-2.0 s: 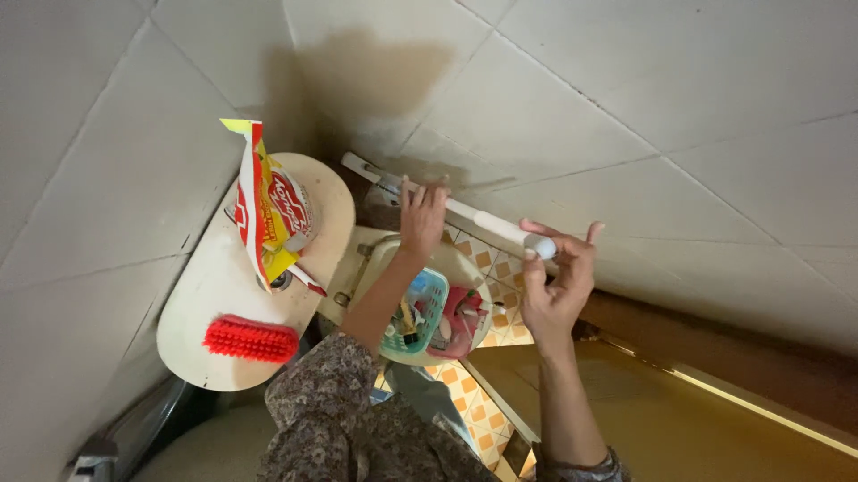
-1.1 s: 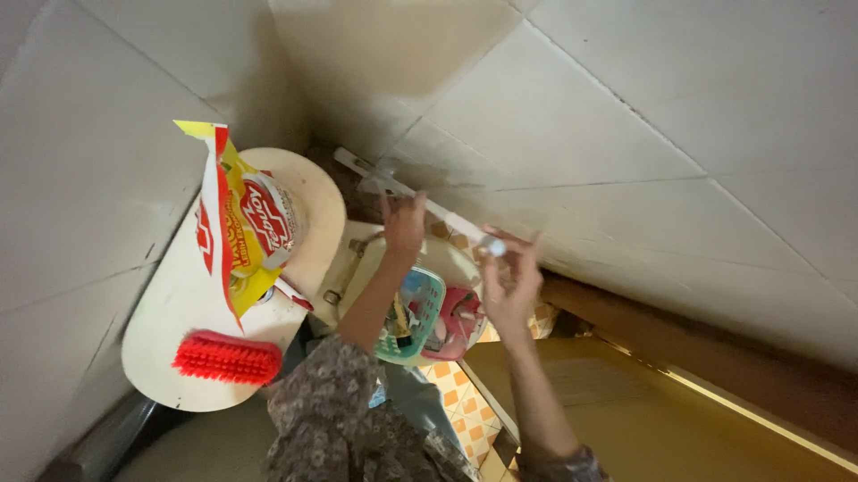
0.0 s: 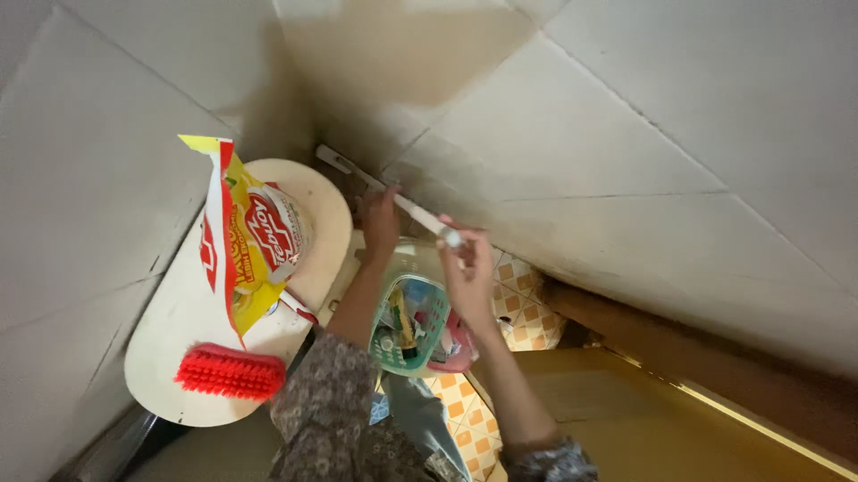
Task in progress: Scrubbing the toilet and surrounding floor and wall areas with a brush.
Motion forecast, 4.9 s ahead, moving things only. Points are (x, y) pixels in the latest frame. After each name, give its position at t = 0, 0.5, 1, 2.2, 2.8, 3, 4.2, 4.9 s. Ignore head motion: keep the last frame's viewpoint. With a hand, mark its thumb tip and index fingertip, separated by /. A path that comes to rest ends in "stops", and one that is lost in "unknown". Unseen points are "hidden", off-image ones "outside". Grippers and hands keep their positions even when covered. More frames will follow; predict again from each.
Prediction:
white long-handled scrub brush: (391, 195) (423, 221) (396, 218) (422, 238) (455, 246) (479, 258) (473, 285) (432, 247)
left hand: (392, 205)/(396, 188) (412, 224)/(422, 208) (399, 219)/(398, 209) (423, 240)/(429, 226) (446, 247)/(454, 228) (470, 256)/(476, 241) (472, 284)/(477, 269) (437, 257)/(444, 240)
right hand: (444, 247)/(450, 237) (510, 283)/(527, 276) (453, 265)/(459, 257) (480, 296)/(490, 283) (514, 301)/(530, 290) (554, 324)/(567, 317) (566, 383)/(594, 382) (481, 302)/(484, 287)

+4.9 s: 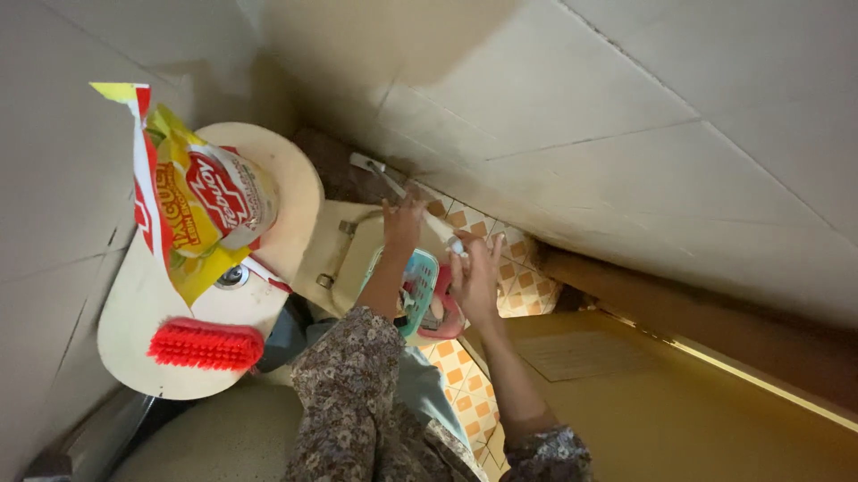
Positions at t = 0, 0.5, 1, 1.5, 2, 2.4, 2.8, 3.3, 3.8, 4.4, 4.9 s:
white long-handled scrub brush: (408, 202) (444, 225) (447, 232) (401, 208) (459, 220) (484, 234) (430, 212) (431, 229) (424, 220) (443, 238) (433, 236)
left hand: (419, 215)/(426, 197) (450, 244)/(461, 218) (452, 238)/(464, 224) (407, 219)/(414, 202) (460, 227)/(468, 213) (484, 239)/(496, 228) (432, 223)/(442, 204) (427, 233)/(440, 215) (433, 254)/(442, 245) (432, 283)/(457, 271) (430, 291)/(453, 278)
right hand: (454, 252)/(458, 235) (509, 291)/(528, 281) (516, 303)/(532, 297) (447, 262)/(452, 246) (523, 279)/(535, 274) (564, 308)/(584, 303) (473, 270)/(480, 258) (458, 263)/(474, 233) (412, 234)/(413, 202) (428, 240)/(432, 225) (424, 244)/(424, 228)

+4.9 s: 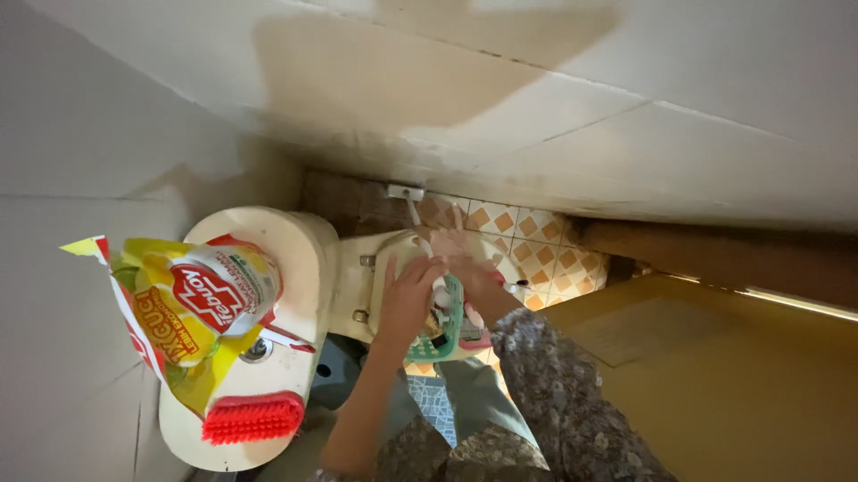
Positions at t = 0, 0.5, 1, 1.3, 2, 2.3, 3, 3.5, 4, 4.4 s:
white long-handled scrub brush: (422, 236) (442, 271) (448, 247) (445, 230) (446, 253) (467, 261) (435, 244) (426, 252) (426, 261) (419, 242)
left hand: (426, 289)/(442, 269) (431, 341)/(456, 328) (435, 296)/(454, 279) (445, 267)/(458, 252) (439, 309)/(458, 298) (454, 320)/(473, 303) (429, 292)/(446, 275) (430, 315)/(449, 301) (436, 334)/(450, 315) (411, 295)/(426, 278)
right hand: (424, 245)/(421, 230) (440, 256)/(434, 253) (447, 239)/(442, 233) (445, 245)/(435, 214) (442, 243)/(437, 239) (457, 252)/(455, 237) (436, 243)/(428, 232) (422, 242)/(420, 238) (428, 246)/(421, 245) (415, 237)/(414, 227)

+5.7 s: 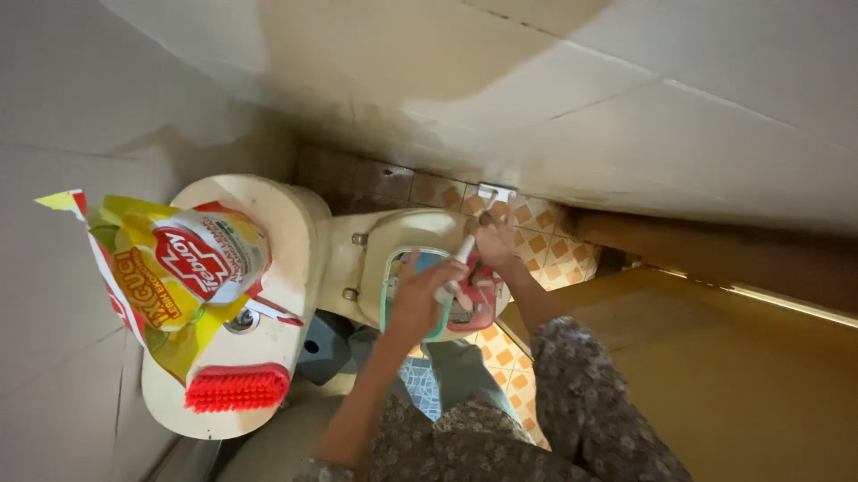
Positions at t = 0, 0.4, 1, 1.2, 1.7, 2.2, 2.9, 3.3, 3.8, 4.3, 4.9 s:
white long-handled scrub brush: (471, 241) (473, 274) (485, 232) (465, 220) (488, 257) (461, 217) (458, 216) (451, 219) (530, 262) (537, 284) (514, 304)
left hand: (435, 296)/(460, 275) (467, 364)/(485, 356) (489, 285)/(501, 272) (473, 264)/(486, 253) (491, 324)/(509, 315) (463, 250)/(474, 240) (441, 252)/(453, 230) (459, 262)/(469, 242) (554, 330)/(575, 320) (552, 343)/(569, 332) (517, 379)/(538, 372)
right hand: (472, 230)/(470, 222) (467, 250)/(468, 247) (472, 236)/(473, 218) (451, 235)/(454, 216) (477, 243)/(482, 240) (447, 232)/(452, 216) (441, 240)/(445, 220) (452, 231)/(444, 219) (512, 245)/(515, 247) (517, 262)/(524, 255) (491, 297)/(496, 282)

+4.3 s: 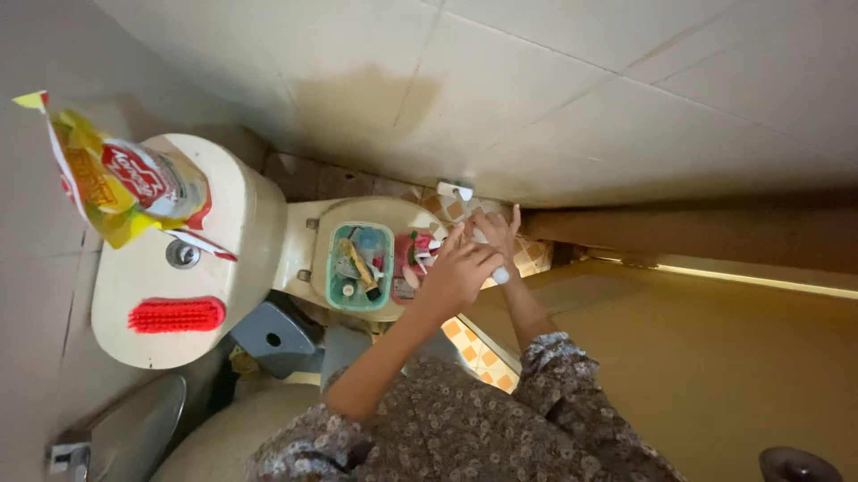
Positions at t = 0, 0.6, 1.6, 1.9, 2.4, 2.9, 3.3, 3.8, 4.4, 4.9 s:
white long-handled scrub brush: (477, 233) (457, 249) (441, 226) (447, 223) (436, 216) (454, 228) (472, 229) (497, 231) stops
left hand: (484, 271)/(497, 260) (455, 302)/(471, 294) (447, 261)/(456, 251) (447, 256)/(456, 245) (446, 244)/(460, 234) (458, 257)/(469, 248) (453, 264)/(466, 252) (478, 262)/(487, 252) (489, 258)/(493, 246) (490, 268)/(495, 255)
right hand: (466, 224)/(471, 218) (442, 254)/(448, 242) (440, 242)/(433, 224) (439, 244)/(440, 221) (432, 234)/(432, 214) (450, 237)/(448, 219) (471, 237)/(464, 225) (489, 243)/(490, 227) (501, 238)/(494, 225) (483, 253)/(487, 231)

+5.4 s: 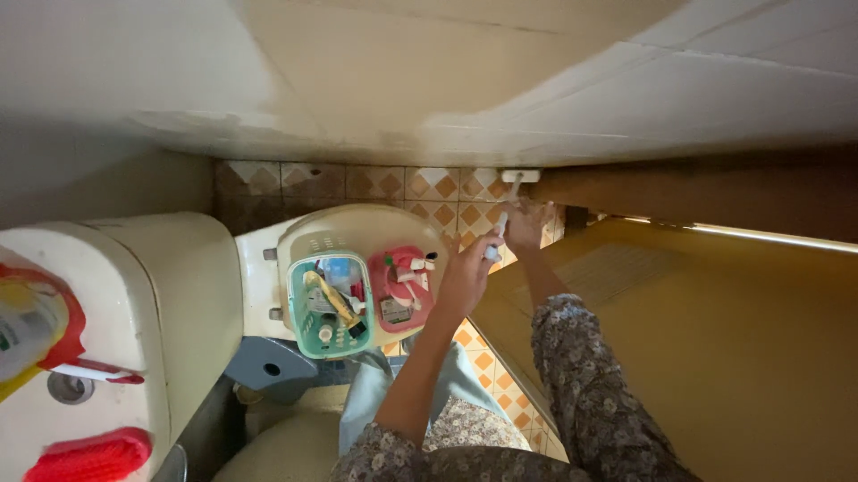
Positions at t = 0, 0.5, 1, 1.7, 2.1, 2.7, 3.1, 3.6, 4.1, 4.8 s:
white long-handled scrub brush: (505, 214) (492, 226) (489, 229) (501, 220) (491, 212) (461, 227) (493, 220) (492, 225) (543, 200) (509, 199)
left hand: (494, 259)/(498, 243) (460, 284)/(463, 264) (479, 294)/(485, 274) (498, 274)/(497, 258) (484, 261)/(482, 250) (461, 284)/(464, 263) (473, 260)/(478, 237) (495, 276)/(504, 259) (461, 275)/(452, 245) (444, 279)/(439, 255)
right hand: (505, 219)/(498, 204) (488, 232)/(486, 213) (483, 225)/(481, 216) (503, 218)/(499, 208) (492, 219)/(487, 203) (458, 219)/(452, 219) (487, 228)/(485, 216) (488, 234)/(486, 221) (546, 195)/(543, 189) (515, 194)/(505, 195)

